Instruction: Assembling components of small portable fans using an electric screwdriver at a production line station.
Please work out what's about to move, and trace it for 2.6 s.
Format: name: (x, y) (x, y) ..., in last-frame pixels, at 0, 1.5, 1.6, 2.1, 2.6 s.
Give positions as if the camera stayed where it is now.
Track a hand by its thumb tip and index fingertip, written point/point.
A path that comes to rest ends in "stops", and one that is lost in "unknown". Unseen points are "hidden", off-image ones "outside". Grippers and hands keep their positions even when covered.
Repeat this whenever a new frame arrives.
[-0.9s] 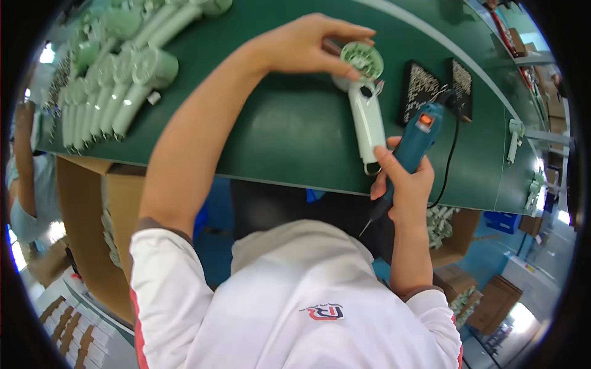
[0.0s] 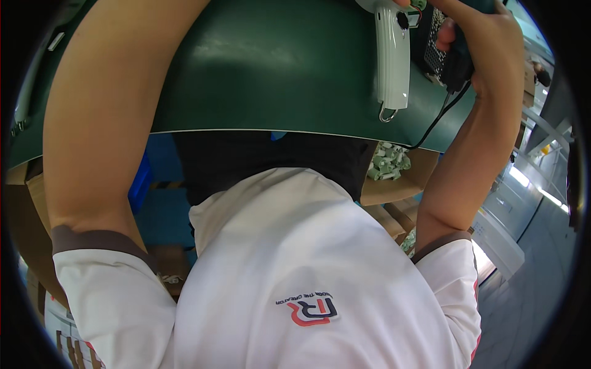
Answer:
pale green fan handle body: (392, 55) (385, 63) (390, 65) (410, 81) (406, 81)
round green fan grille with motor: hidden outside outside (414, 13) (407, 13)
teal electric screwdriver: (466, 32) outside (453, 1) (556, 111) (533, 87)
left hand: (401, 3)/outside (377, 8)/outside (377, 12)/outside (393, 30)/(428, 5) (382, 26)/(428, 4)
right hand: outside (408, 6)/outside (425, 5)/outside unknown

